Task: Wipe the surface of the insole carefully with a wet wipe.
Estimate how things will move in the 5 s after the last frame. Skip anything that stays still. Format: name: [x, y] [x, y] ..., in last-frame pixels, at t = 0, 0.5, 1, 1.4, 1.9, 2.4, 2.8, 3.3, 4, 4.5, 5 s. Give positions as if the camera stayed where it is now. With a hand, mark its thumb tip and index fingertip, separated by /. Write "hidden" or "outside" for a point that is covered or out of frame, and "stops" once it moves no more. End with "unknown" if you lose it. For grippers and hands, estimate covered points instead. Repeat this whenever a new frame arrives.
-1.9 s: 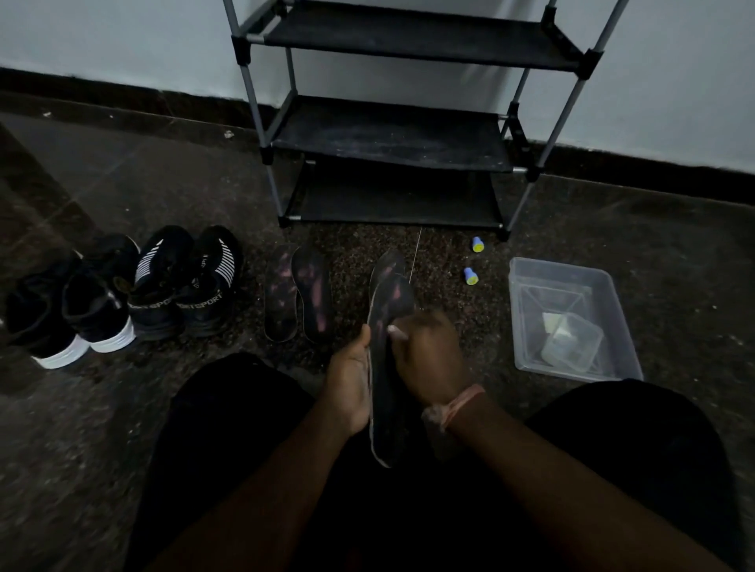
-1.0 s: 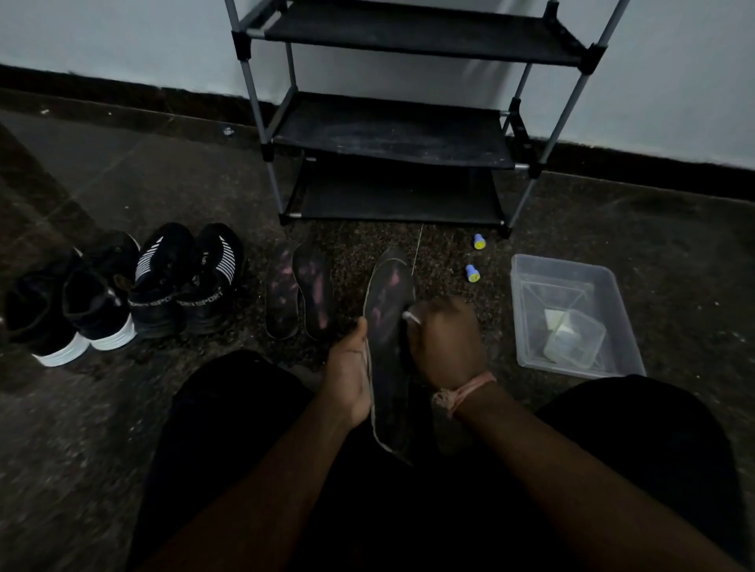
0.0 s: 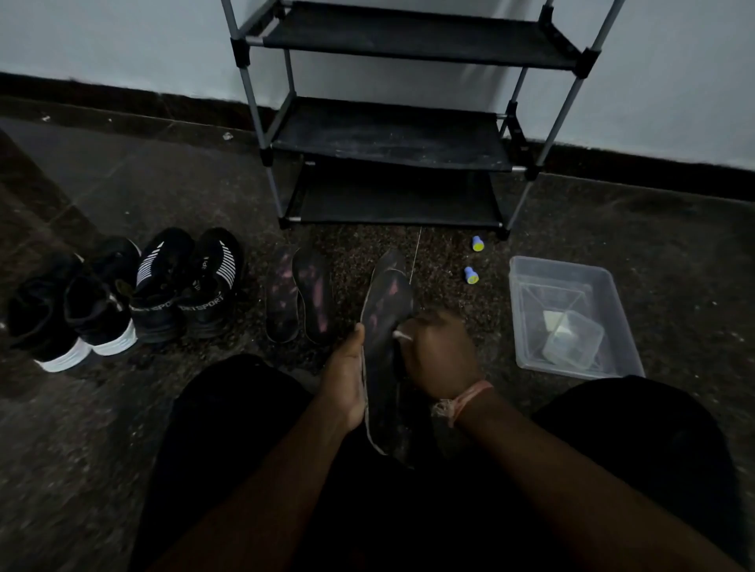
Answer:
black insole: [386, 362] [374, 359] [380, 358] [373, 364] [378, 363] [373, 330] [376, 330] [390, 378] [383, 384] [385, 384] [381, 396]
crumpled white wet wipe: [402, 336] [415, 340] [398, 333] [384, 358] [396, 335] [377, 362] [376, 366] [411, 325] [394, 335] [397, 334] [383, 354]
left hand: [362, 327]/[393, 327] [351, 312]/[387, 313] [350, 307]/[396, 311] [336, 314]/[399, 321] [336, 315]/[401, 321] [343, 321]/[397, 328] [348, 322]/[395, 328] [362, 324]/[406, 330] [367, 329]/[408, 333] [370, 328]/[411, 334] [371, 331]/[411, 340]
right hand: [401, 333]/[408, 345] [407, 330]/[402, 326] [400, 334]/[391, 320] [387, 361]/[379, 368] [399, 335]/[398, 345] [374, 365]/[365, 373] [369, 367]/[364, 375] [413, 323]/[411, 329] [395, 334]/[392, 344] [396, 334]/[391, 340] [380, 354]/[378, 367]

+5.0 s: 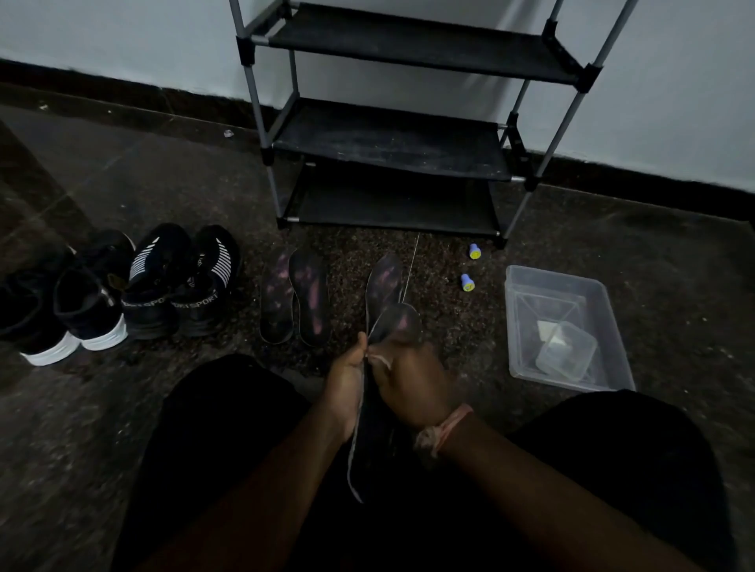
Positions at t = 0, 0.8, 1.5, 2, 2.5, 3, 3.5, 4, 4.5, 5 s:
black insole: [374, 401] [380, 394] [375, 399] [373, 387] [371, 397] [373, 398] [365, 387] [377, 376] [373, 368] [389, 394]
crumpled white wet wipe: [377, 359] [400, 335] [387, 350] [388, 361] [380, 352] [403, 332] [374, 369] [397, 335] [381, 348] [394, 324]
left hand: [367, 336]/[406, 345] [364, 334]/[407, 345] [375, 342]/[402, 354] [359, 333]/[393, 335] [370, 338]/[398, 349] [369, 339]/[408, 349] [355, 317]/[390, 334] [345, 325]/[387, 325] [342, 322]/[369, 310] [360, 321]/[391, 313]
right hand: [375, 359]/[372, 371] [402, 332]/[400, 339] [382, 347]/[379, 357] [384, 358]/[385, 366] [378, 350]/[369, 354] [404, 335]/[399, 339] [370, 368]/[365, 372] [397, 337]/[389, 333] [381, 350]/[370, 349] [387, 323]/[385, 320]

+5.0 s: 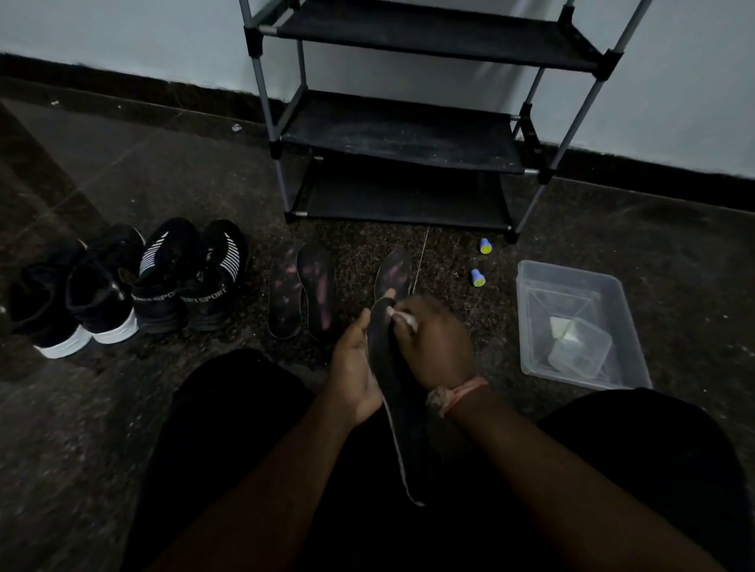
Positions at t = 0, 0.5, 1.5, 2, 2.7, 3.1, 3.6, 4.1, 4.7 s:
black insole: [399, 389] [394, 403] [398, 374] [399, 359] [399, 358] [400, 360] [395, 361] [411, 347] [390, 346]
crumpled white wet wipe: [403, 318] [378, 336] [388, 302] [404, 289] [404, 289] [413, 282] [397, 306] [408, 303] [430, 276]
left hand: [369, 315]/[401, 307] [359, 316]/[391, 307] [379, 291]/[405, 291] [387, 286]/[416, 284] [389, 283]/[418, 283] [397, 286]/[424, 287] [384, 284]/[412, 285] [381, 279]/[408, 283] [397, 278]/[425, 288]
right hand: [396, 318]/[395, 315] [372, 333]/[370, 342] [384, 298]/[379, 307] [400, 281]/[397, 288] [399, 288]/[399, 297] [405, 276]/[405, 282] [389, 306]/[386, 311] [397, 304]/[399, 307] [424, 272]/[422, 277]

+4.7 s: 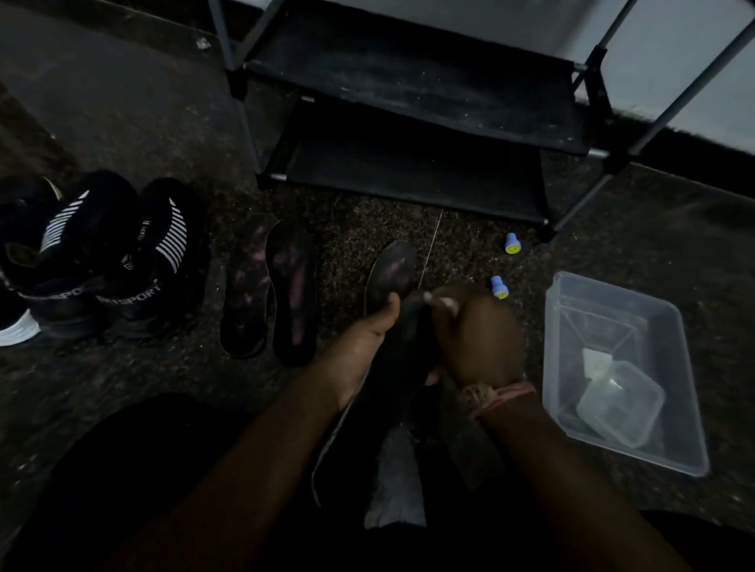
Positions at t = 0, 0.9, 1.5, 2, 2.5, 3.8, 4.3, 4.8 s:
black insole: [377, 395] [360, 391] [361, 387] [384, 357] [383, 336] [378, 305] [369, 301] [364, 300]
crumpled white wet wipe: [442, 303] [374, 359] [393, 360] [458, 303] [454, 289] [366, 369] [379, 364] [388, 315]
left hand: [396, 299]/[433, 315] [359, 279]/[408, 305] [374, 288]/[427, 317] [370, 306]/[412, 304] [386, 276]/[430, 283] [370, 286]/[412, 299] [356, 284]/[400, 287] [350, 282]/[393, 282]
right hand: [436, 297]/[431, 300] [364, 356]/[366, 372] [371, 358]/[372, 365] [437, 302]/[436, 307] [447, 290]/[447, 264] [356, 369]/[350, 372] [363, 368]/[359, 364] [387, 313]/[384, 307]

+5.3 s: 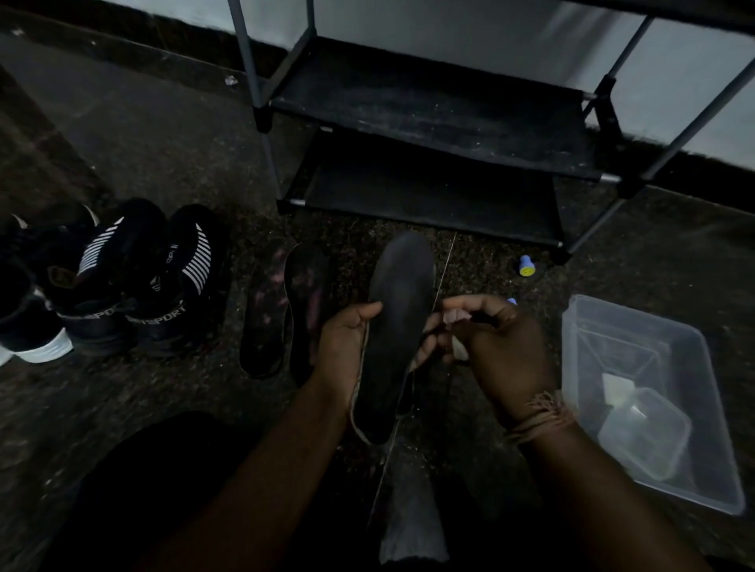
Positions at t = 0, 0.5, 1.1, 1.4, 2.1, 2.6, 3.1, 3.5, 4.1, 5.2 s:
black insole: [393, 336] [409, 356] [413, 370] [411, 400] [401, 387] [418, 370] [475, 350] [470, 342] stops
black insole: [415, 286] [415, 286] [415, 286] [415, 286] [415, 286] [415, 286] [415, 286] [408, 333] [407, 380] [399, 564]
crumpled white wet wipe: [457, 333] [456, 304] [461, 312] [446, 306] [424, 341] [452, 386] [483, 347] [478, 345] [464, 373] [376, 520]
left hand: [385, 311]/[423, 310] [401, 304]/[444, 312] [407, 313]/[450, 327] [420, 325]/[460, 336] [386, 312]/[440, 332] [413, 331]/[447, 345] [375, 326]/[383, 324] [411, 383]/[376, 332] [392, 384]/[402, 364] [342, 421]/[403, 416]
right hand: [456, 317]/[445, 307] [462, 305]/[462, 294] [474, 313]/[466, 307] [466, 317]/[450, 309] [425, 337]/[418, 339] [447, 373]/[442, 377] [480, 340]/[491, 330] [473, 341]/[482, 338] [461, 375]/[462, 379] [379, 530]/[373, 530]

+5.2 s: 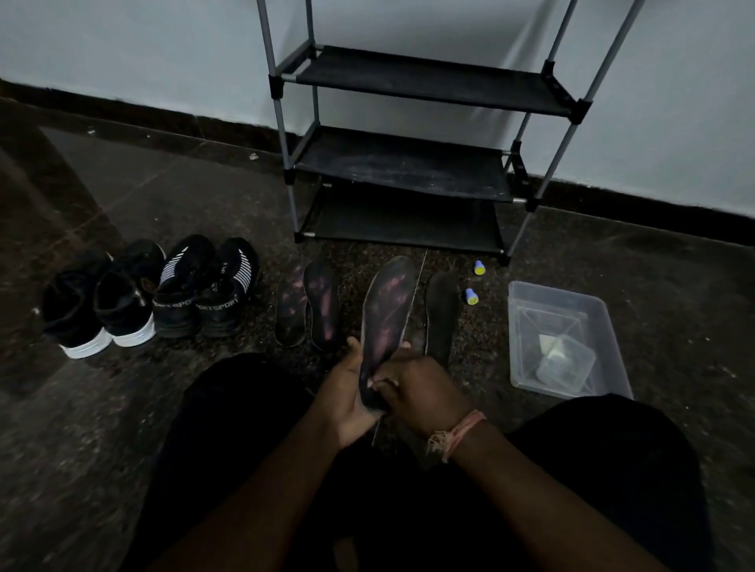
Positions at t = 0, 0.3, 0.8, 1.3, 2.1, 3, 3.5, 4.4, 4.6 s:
black insole: [385, 327] [386, 323] [388, 312] [389, 314] [358, 305] [360, 305] [348, 307] [344, 308] [340, 308]
crumpled white wet wipe: [377, 383] [371, 379] [390, 340] [393, 345] [364, 367] [382, 355] [380, 366] [387, 354] [381, 362]
left hand: [353, 341]/[392, 344] [355, 340]/[398, 347] [362, 336]/[403, 338] [367, 339]/[402, 337] [360, 338]/[376, 324] [373, 339]/[388, 323] [338, 323]/[379, 322] [334, 327]/[373, 322] [330, 326]/[371, 322]
right hand: [379, 385]/[376, 392] [374, 389]/[368, 397] [396, 347]/[394, 355] [397, 347]/[393, 358] [371, 369]/[377, 380] [384, 355]/[377, 355] [376, 366]/[370, 364] [382, 353]/[384, 356] [377, 360]/[380, 364]

